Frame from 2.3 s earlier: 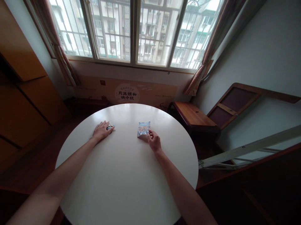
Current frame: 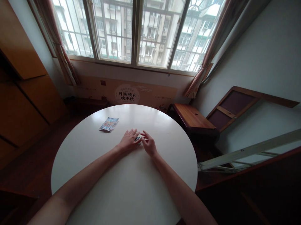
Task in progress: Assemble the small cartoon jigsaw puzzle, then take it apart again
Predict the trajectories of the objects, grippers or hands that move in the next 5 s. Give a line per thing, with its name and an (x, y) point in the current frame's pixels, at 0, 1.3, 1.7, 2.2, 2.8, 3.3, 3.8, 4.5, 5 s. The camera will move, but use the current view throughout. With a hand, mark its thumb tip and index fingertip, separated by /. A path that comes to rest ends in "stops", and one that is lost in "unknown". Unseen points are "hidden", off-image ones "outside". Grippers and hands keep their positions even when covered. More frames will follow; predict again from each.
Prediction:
left hand: (141, 140)/(140, 132) (129, 138)/(131, 138) (130, 138)/(132, 136) (133, 140)/(134, 138) (131, 137)/(132, 137) (132, 139)/(132, 139) stops
right hand: (142, 137)/(141, 131) (143, 139)/(138, 137) (142, 135)/(140, 133) (137, 139)/(135, 136) stops

